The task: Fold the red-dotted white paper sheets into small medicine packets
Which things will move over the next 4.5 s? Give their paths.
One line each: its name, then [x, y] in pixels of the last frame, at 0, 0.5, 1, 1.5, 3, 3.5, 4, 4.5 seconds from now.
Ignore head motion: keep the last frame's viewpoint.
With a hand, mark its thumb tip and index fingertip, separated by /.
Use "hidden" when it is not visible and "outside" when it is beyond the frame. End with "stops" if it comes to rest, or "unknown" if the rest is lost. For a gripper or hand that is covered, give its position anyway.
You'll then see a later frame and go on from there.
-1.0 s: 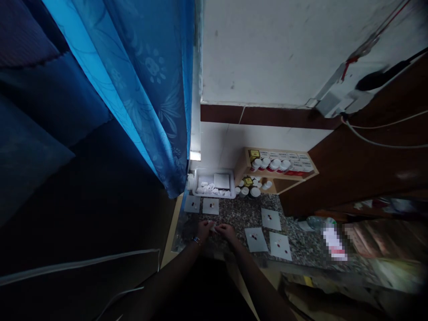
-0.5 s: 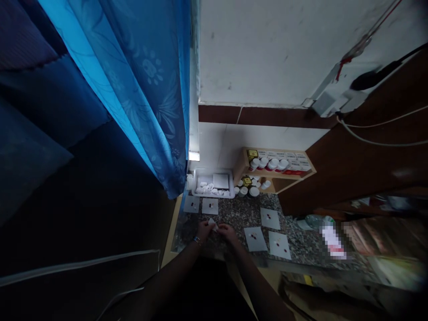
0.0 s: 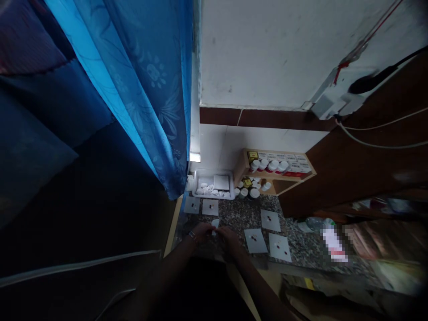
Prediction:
left hand: [217, 228]/[213, 230] [217, 226]/[213, 228] [219, 223]/[216, 219] [217, 221]/[214, 215] [216, 221]/[216, 227] [218, 224]/[218, 224] [217, 225]/[216, 229] [219, 221]/[214, 223]
right hand: [218, 236]/[214, 232] [218, 231]/[215, 231] [219, 223]/[218, 225] [217, 223]/[216, 227] [219, 223]/[218, 222] [220, 226]/[219, 227] [219, 227]/[217, 225] [217, 226]/[213, 223]

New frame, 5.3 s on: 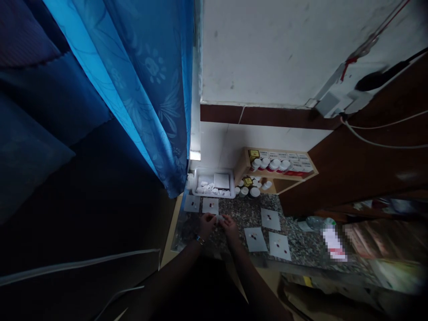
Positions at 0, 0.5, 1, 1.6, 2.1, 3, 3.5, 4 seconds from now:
red-dotted white paper sheet: [211, 206] [211, 206] [211, 206] [211, 206] [211, 206] [211, 205] [211, 231] [209, 228]
left hand: [217, 216]/[215, 220] [217, 218]/[215, 223] [214, 216]/[214, 223] [216, 218]/[214, 223] [215, 208]/[212, 209] [202, 204]/[206, 200] [206, 246]/[210, 240] [210, 254]/[215, 245]
right hand: [220, 219]/[221, 214] [221, 219]/[218, 223] [219, 222]/[218, 224] [220, 219]/[217, 223] [224, 212]/[220, 216] [214, 217]/[213, 213] [221, 244]/[216, 236] [211, 235]/[207, 228]

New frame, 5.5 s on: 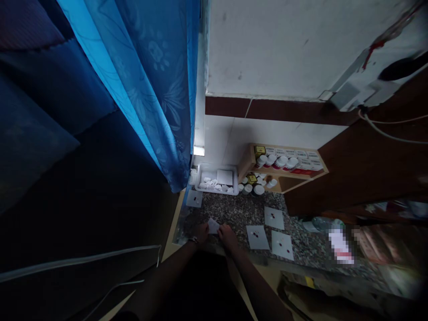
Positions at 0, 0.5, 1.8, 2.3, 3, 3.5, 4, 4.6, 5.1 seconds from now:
left hand: [208, 228]/[208, 232] [210, 230]/[213, 225] [213, 241]/[213, 233] [214, 242]/[215, 239] [217, 246]/[219, 243] [212, 246]/[214, 240] [215, 241]/[214, 241] [217, 242]/[219, 239] [211, 228]/[211, 231]

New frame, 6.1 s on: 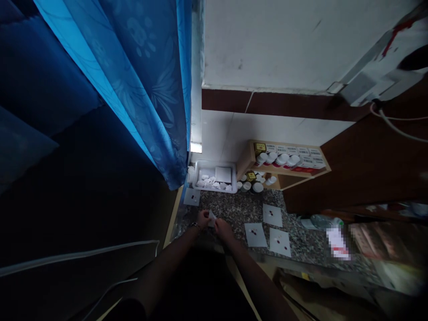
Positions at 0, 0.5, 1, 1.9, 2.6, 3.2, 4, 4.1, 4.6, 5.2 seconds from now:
right hand: [216, 224]/[215, 226] [217, 231]/[211, 223] [223, 224]/[219, 222] [221, 222]/[220, 223] [218, 230]/[214, 223] [214, 233]/[209, 224] [212, 232]/[209, 224] [212, 233]/[209, 224] [211, 234]/[210, 226] [213, 239]/[212, 227]

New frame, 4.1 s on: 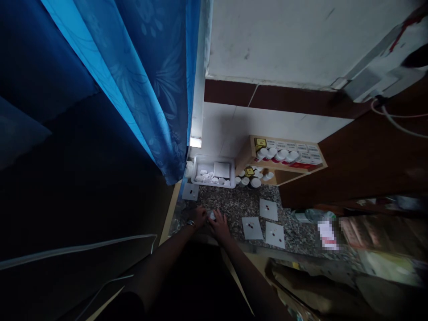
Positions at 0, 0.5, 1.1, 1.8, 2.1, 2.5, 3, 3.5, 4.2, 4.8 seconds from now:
red-dotted white paper sheet: [211, 216] [212, 217] [212, 219] [214, 218] [214, 216] [214, 217] [215, 219] [213, 218] [214, 213] [215, 207]
left hand: [206, 214]/[207, 217] [206, 223]/[210, 220] [205, 228]/[210, 221] [211, 233]/[215, 224] stops
right hand: [210, 227]/[208, 218] [210, 228]/[208, 220] [211, 233]/[210, 221] [215, 232]/[212, 219] [215, 229]/[212, 217] [216, 220]/[212, 214] [219, 219]/[218, 216] [217, 218]/[216, 218] [217, 209]/[216, 208] [217, 205]/[219, 208]

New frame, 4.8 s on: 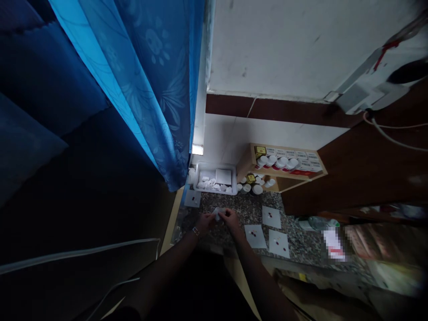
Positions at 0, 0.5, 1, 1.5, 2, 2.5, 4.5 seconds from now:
right hand: [219, 212]/[221, 215] [218, 213]/[219, 215] [220, 213]/[220, 218] [223, 212]/[222, 215] [223, 218]/[219, 216] [223, 223]/[218, 218] [221, 226]/[216, 225]

